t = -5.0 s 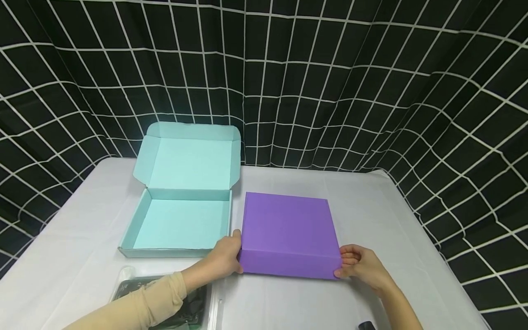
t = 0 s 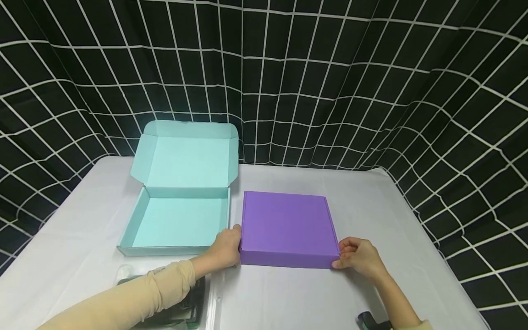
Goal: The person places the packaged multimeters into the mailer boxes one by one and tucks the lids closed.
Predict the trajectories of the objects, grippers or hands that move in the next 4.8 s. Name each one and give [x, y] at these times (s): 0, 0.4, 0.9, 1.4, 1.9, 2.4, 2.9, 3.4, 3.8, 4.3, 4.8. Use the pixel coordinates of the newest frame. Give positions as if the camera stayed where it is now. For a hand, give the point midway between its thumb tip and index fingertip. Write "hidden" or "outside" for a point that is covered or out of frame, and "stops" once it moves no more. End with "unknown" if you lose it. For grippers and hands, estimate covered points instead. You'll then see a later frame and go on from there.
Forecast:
left hand: [245, 253] [243, 254] [200, 303] [169, 299] [170, 301] [171, 303] [172, 303] [181, 308] stops
right hand: [341, 260] [342, 257] [338, 248] [319, 238] [254, 236] [226, 230] [224, 230] [222, 235] stops

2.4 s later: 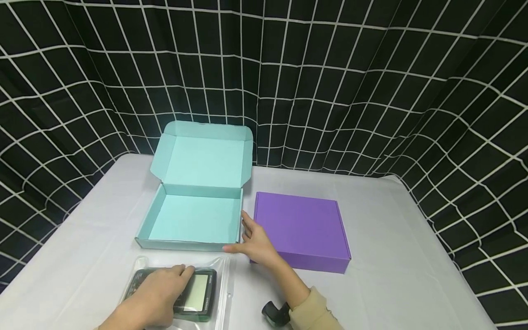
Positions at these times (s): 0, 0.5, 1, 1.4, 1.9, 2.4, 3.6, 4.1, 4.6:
multimeter in clear plastic bag: [176, 292] [175, 293] [175, 292] [175, 293] [175, 293] [175, 293] [167, 298] [157, 285] [173, 249]
left hand: [185, 296] [185, 296] [194, 301] [193, 301] [197, 303] [194, 301] [182, 301] [164, 287] [173, 248]

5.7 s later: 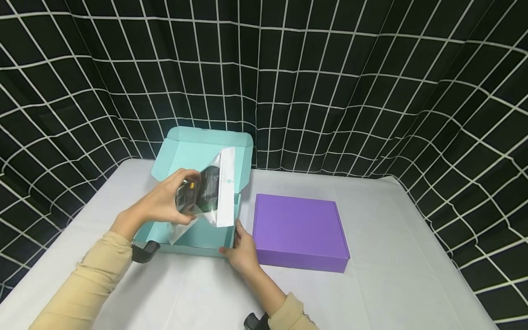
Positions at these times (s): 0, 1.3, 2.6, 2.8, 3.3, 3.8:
multimeter in clear plastic bag: [197, 193] [204, 203] [197, 219] [198, 218] [195, 220] [187, 222]
left hand: [200, 197] [207, 201] [199, 220] stops
right hand: [234, 235] [233, 235] [233, 234] [233, 234] [234, 231] [254, 181]

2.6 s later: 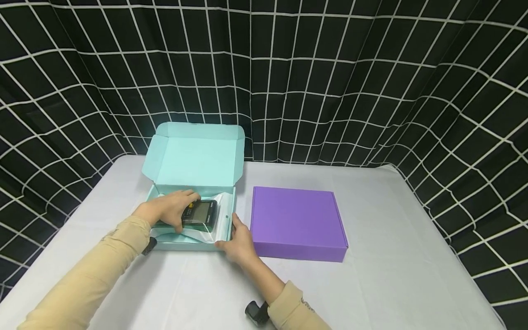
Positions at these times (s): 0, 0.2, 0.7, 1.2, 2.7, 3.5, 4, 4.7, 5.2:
light teal mailer box: [191, 203] [191, 202] [191, 203] hidden [182, 208] [178, 213] [177, 211] [180, 212] [181, 215]
multimeter in clear plastic bag: [191, 214] [191, 214] [189, 215] [180, 218] [180, 218] [180, 218] [180, 218] [180, 218] hidden
right hand: [230, 229] [230, 228] [231, 226] [250, 175] [242, 187] [242, 189] [245, 184] [233, 203] [233, 216]

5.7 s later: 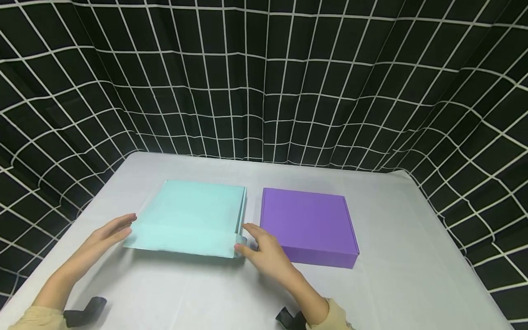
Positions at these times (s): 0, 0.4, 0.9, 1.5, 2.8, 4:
left hand: [136, 221] [131, 232] [133, 236] [135, 239] [145, 240] [151, 242]
right hand: [243, 236] [238, 249] [237, 253] [238, 253] [238, 245] [242, 243]

